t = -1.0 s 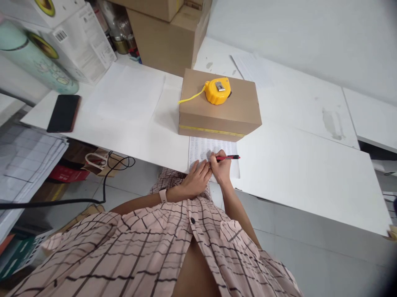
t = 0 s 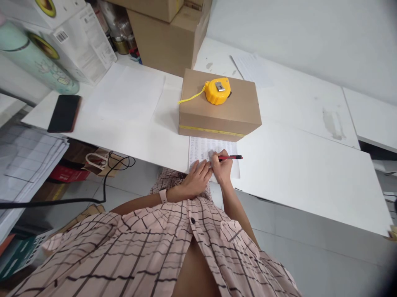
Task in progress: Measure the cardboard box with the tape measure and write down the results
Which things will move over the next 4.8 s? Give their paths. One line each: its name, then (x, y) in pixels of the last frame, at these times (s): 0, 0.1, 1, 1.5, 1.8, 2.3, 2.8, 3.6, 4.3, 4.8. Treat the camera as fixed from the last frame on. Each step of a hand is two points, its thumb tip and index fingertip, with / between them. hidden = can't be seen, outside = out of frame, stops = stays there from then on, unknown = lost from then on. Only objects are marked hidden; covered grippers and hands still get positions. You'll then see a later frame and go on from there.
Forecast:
yellow tape measure: (218, 91) (218, 91) (218, 91) (218, 91) (218, 91) (220, 87) (227, 131) (162, 80) (164, 82) (212, 180)
red and black pen: (228, 158) (228, 158) (227, 157) (230, 158) (239, 168) (234, 162) stops
left hand: (207, 181)/(212, 168) (207, 181)/(212, 168) (207, 181)/(212, 168) (207, 180)/(212, 168) (210, 182)/(214, 169) (225, 103)/(224, 72) (241, 136)/(236, 112) (163, 68)/(163, 72) (165, 68)/(165, 71) (218, 181)/(222, 166)
right hand: (215, 153)/(217, 160) (215, 152)/(218, 160) (215, 152)/(217, 159) (219, 152)/(220, 159) (235, 161)/(234, 154) (244, 162)/(243, 153) (267, 127)/(244, 138) (254, 92)/(254, 101) (249, 94)/(250, 104) (232, 70)/(229, 82)

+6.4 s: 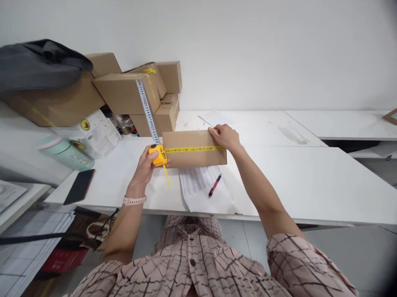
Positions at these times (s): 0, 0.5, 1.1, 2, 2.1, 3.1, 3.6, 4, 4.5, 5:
yellow tape measure: (158, 155) (199, 192) (204, 198) (196, 206) (197, 206) (189, 197) (185, 147) stops
cardboard box with yellow tape: (194, 148) (192, 142) (192, 141) (195, 157) (193, 156) (196, 155) stops
red and black pen: (215, 186) (215, 186) (215, 186) (215, 186) (215, 186) (215, 186) (218, 185) (224, 191) (242, 187) (218, 188)
left hand: (159, 153)/(158, 148) (204, 192)/(201, 183) (209, 202)/(205, 189) (201, 216)/(197, 196) (202, 217)/(198, 196) (193, 210)/(183, 181) (188, 153)/(188, 141) (190, 151)/(188, 140) (202, 184)/(204, 176) (212, 214)/(213, 203)
right hand: (210, 128)/(211, 131) (205, 114)/(202, 127) (198, 118)/(202, 128) (199, 155)/(204, 150) (203, 159)/(205, 154) (211, 188)/(210, 196) (220, 187)/(218, 184) (229, 198)/(224, 196) (242, 191)/(245, 187) (207, 186)/(209, 190)

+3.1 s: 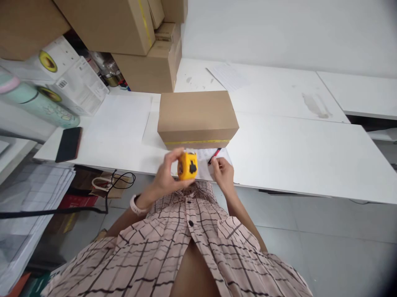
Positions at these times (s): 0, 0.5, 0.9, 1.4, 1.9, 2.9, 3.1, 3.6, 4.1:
yellow tape measure: (188, 166) (186, 108) stops
red and black pen: (215, 155) (221, 155) (227, 162) (254, 162) (222, 160) stops
left hand: (192, 179)/(182, 149) (190, 115)/(190, 99) (193, 113)/(190, 98) (203, 153)/(207, 145) (209, 181)/(211, 171) stops
right hand: (212, 158)/(210, 164) (221, 157)/(219, 154) (229, 168)/(224, 166) (249, 164)/(252, 160) (207, 155)/(209, 159) (208, 155)/(213, 161) stops

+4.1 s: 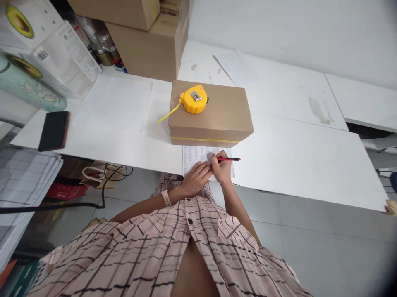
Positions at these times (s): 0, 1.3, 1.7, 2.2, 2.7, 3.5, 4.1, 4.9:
yellow tape measure: (195, 99) (195, 99) (195, 99) (195, 99) (195, 99) (195, 100) (213, 135) (156, 93)
red and black pen: (226, 159) (227, 158) (228, 158) (227, 158) (239, 168) (232, 171) stops
left hand: (210, 180)/(213, 170) (210, 180)/(213, 171) (210, 180)/(213, 171) (210, 180)/(213, 171) (210, 180)/(212, 171) (202, 110)/(192, 80) (217, 129)/(217, 115) (151, 80)/(152, 82)
right hand: (213, 155)/(217, 161) (214, 155)/(218, 161) (215, 154)/(219, 160) (215, 155)/(218, 160) (228, 156)/(229, 159) (232, 165)/(228, 153) (254, 136)/(238, 133) (246, 103)/(247, 106)

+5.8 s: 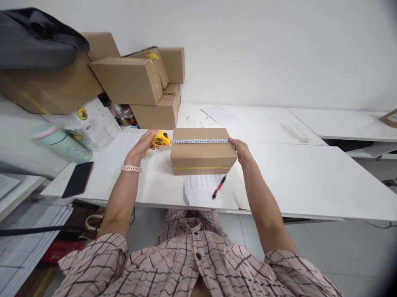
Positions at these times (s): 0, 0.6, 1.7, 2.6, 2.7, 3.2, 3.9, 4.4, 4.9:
yellow tape measure: (161, 139) (204, 198) (221, 197) (211, 192) (195, 190) (169, 159) (205, 183) (211, 194) (211, 193)
cardboard box with yellow tape: (203, 151) (203, 151) (203, 151) (203, 151) (203, 151) (206, 148) (202, 133) stops
left hand: (160, 132)/(160, 135) (210, 199)/(210, 185) (229, 193)/(224, 186) (216, 189)/(214, 181) (199, 191)/(196, 174) (174, 159)/(170, 151) (210, 184)/(206, 173) (216, 196)/(211, 183) (217, 197)/(210, 182)
right hand: (228, 138)/(229, 142) (216, 121)/(216, 126) (205, 126)/(211, 132) (213, 113)/(208, 120) (230, 111)/(222, 114) (230, 135)/(227, 129) (217, 108)/(213, 122) (209, 111)/(212, 123) (209, 111)/(212, 122)

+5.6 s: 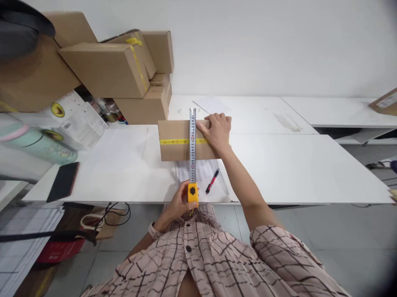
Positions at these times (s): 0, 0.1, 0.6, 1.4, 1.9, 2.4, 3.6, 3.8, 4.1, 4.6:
yellow tape measure: (193, 194) (193, 194) (199, 205) (186, 138) (189, 132) stops
red and black pen: (212, 181) (212, 181) (212, 181) (213, 182) (242, 178) (225, 178) (221, 175) stops
left hand: (197, 204)/(192, 184) (197, 204)/(194, 185) (201, 219)/(203, 193) (192, 150)/(183, 129) (203, 175)/(206, 172) (211, 202)/(212, 190) stops
right hand: (198, 121)/(204, 121) (199, 135)/(204, 131) (253, 122)/(235, 125) (211, 176)/(216, 171) (233, 181)/(233, 175) (210, 173)/(211, 180) (208, 174)/(213, 179) stops

